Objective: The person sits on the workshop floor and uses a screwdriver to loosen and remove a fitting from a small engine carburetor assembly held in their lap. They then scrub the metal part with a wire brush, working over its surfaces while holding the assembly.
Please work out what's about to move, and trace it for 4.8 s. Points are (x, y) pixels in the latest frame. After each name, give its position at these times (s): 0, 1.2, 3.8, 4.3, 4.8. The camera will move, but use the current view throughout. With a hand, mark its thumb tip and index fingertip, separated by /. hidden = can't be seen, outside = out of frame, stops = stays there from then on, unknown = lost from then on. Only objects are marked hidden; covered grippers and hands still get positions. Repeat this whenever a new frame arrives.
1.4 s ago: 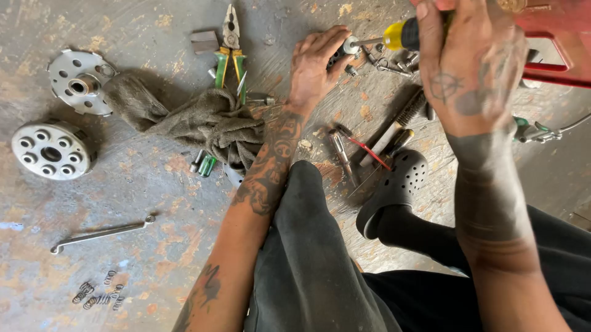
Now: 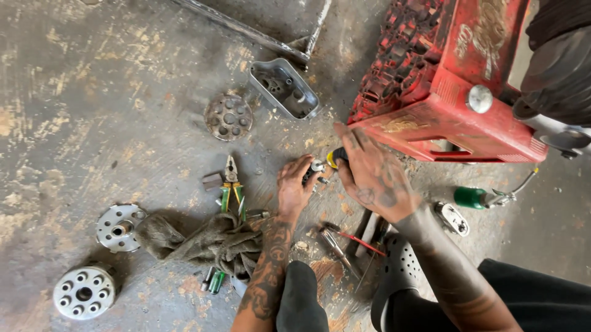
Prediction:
yellow and black screwdriver: (336, 159) (341, 164) (325, 165) hidden hidden
right hand: (341, 160)/(341, 126) (344, 159)/(348, 132) (338, 166)/(345, 172) (326, 171)/(339, 173) (342, 170)/(347, 168)

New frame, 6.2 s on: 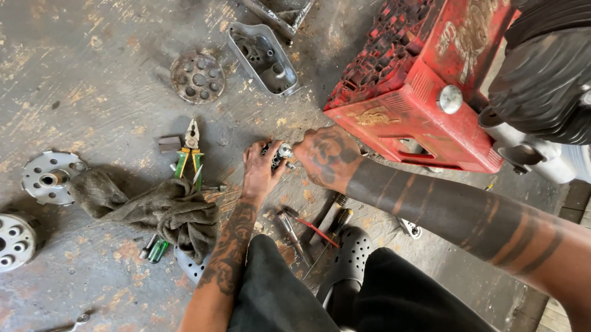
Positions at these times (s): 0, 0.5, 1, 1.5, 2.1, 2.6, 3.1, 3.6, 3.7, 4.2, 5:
silver metal carburetor: (281, 155) (278, 155) (280, 158) (274, 161) (276, 166) (289, 167) (275, 218) outside outside outside (353, 176)
yellow and black screwdriver: hidden hidden (300, 168) (330, 166) (316, 182) (304, 217) stops
left hand: (285, 162)/(282, 142) (284, 162)/(281, 142) (283, 166)/(282, 148) (281, 169)/(276, 148) (281, 178)/(278, 149) (292, 179)/(286, 149) (268, 232)/(259, 185) outside unknown
right hand: (294, 149)/(306, 154) (303, 165)/(309, 157) (313, 177)/(320, 168) (336, 180)/(343, 168) (314, 202)/(322, 181) (329, 200)/(335, 181) (369, 232)/(369, 217) outside outside (305, 189)/(319, 142) (278, 157)/(291, 126)

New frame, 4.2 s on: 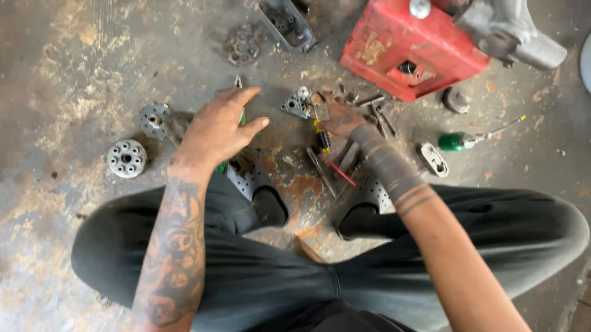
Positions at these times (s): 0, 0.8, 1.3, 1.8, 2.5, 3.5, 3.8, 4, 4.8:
silver metal carburetor: (298, 103) (303, 104) (306, 112) (322, 172) (248, 176) (285, 161) (314, 153) (331, 162) (376, 140)
small red-handled brush: (338, 170) (338, 170) (338, 170) (338, 170) (338, 170) (357, 144) (466, 190) (450, 242) (500, 199)
left hand: (264, 126)/(256, 95) (272, 140)/(263, 119) (293, 87)/(283, 79) (309, 162)/(315, 156) (221, 176)/(244, 153) (259, 171)/(274, 135) (285, 159)/(297, 129) (293, 148)/(321, 130) (363, 116)/(376, 109)
right hand: (312, 126)/(323, 92) (301, 117)/(308, 90) (313, 101)/(306, 101) (347, 156)/(329, 158) (378, 187)/(378, 183) (365, 151)/(363, 155) (463, 162)/(460, 198) (469, 192)/(518, 218) (493, 167)/(532, 170)

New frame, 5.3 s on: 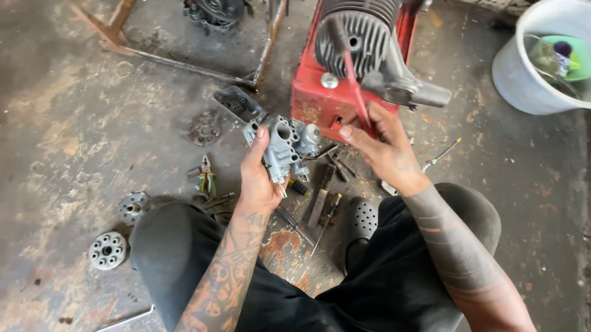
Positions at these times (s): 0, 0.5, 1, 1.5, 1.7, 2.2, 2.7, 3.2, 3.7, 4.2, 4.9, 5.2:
silver metal carburetor: (284, 148) (286, 158) (288, 158) (279, 159) (276, 160) (229, 139) (190, 155) (264, 163) stops
yellow and black screwdriver: (293, 183) (293, 183) (293, 183) (293, 183) (293, 183) (293, 183) (293, 183) (293, 183) (293, 183) (309, 172) (291, 161) (285, 157)
small red-handled brush: (351, 74) (297, 107) (298, 108) (333, 96) (332, 90) (315, 139) (290, 193) (273, 199) stops
left hand: (260, 132)/(274, 126) (269, 141)/(281, 134) (261, 135)/(280, 140) (244, 132)/(282, 127) (238, 133)/(288, 131) (209, 124)/(228, 118) (171, 140)/(183, 143) (255, 156)/(261, 156) (264, 160)/(252, 148) (274, 168)/(265, 152) (274, 166)/(268, 157) (274, 163)/(268, 155)
right hand: (343, 129)/(346, 122) (309, 156)/(315, 138) (322, 144)/(320, 140) (343, 140)/(340, 134) (347, 133)/(341, 134) (342, 156)/(344, 163) (307, 207)/(308, 198) (252, 170)/(274, 157) (259, 172)/(277, 155) (310, 185)/(314, 166) (297, 172)/(298, 158) (292, 167)/(292, 153)

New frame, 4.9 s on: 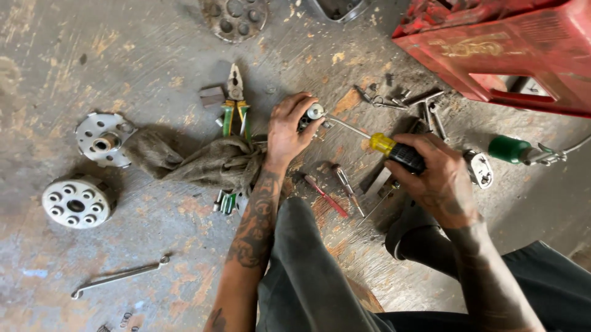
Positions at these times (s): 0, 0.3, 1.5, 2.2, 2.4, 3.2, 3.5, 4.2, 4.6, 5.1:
silver metal carburetor: (311, 116) (314, 114) (315, 109) (320, 108) (320, 108) (316, 103) (315, 99) stops
yellow and black screwdriver: (380, 144) (377, 139) (354, 111) (365, 111) (360, 114) (360, 107) stops
left hand: (324, 119)/(317, 101) (327, 116)/(321, 100) (327, 113)/(318, 94) (331, 114)/(324, 95) (331, 113)/(325, 94) (319, 115)/(304, 83) (319, 113)/(306, 79) stops
right hand: (385, 166)/(393, 140) (383, 158)/(390, 134) (355, 128)/(358, 116) (369, 118)/(390, 93) (375, 122)/(378, 105) (373, 114)/(383, 81) (377, 106)/(407, 79) (375, 114)/(406, 73) (366, 116)/(414, 60) (390, 116)/(400, 81)

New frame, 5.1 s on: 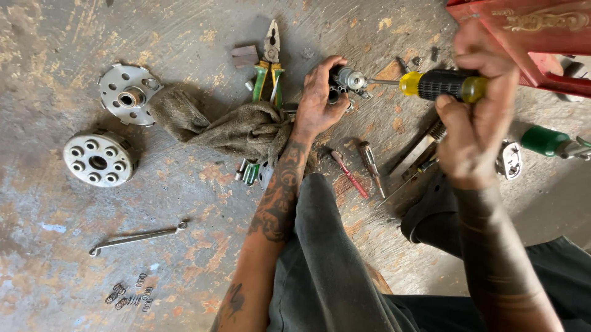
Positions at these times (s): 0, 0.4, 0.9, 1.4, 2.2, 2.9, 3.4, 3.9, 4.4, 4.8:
yellow and black screwdriver: (414, 84) (413, 91) (404, 95) (415, 83) (408, 85) (418, 85) (413, 89) (421, 96) (432, 133) (382, 146)
right hand: (442, 103)/(464, 62) (427, 95)/(483, 49) (405, 121)/(429, 94) (420, 96)/(435, 59) (435, 91)/(429, 32) (422, 93)/(446, 53) (444, 94)/(438, 54) (434, 118)/(445, 65) (442, 151)/(441, 117) (382, 125)/(386, 123)

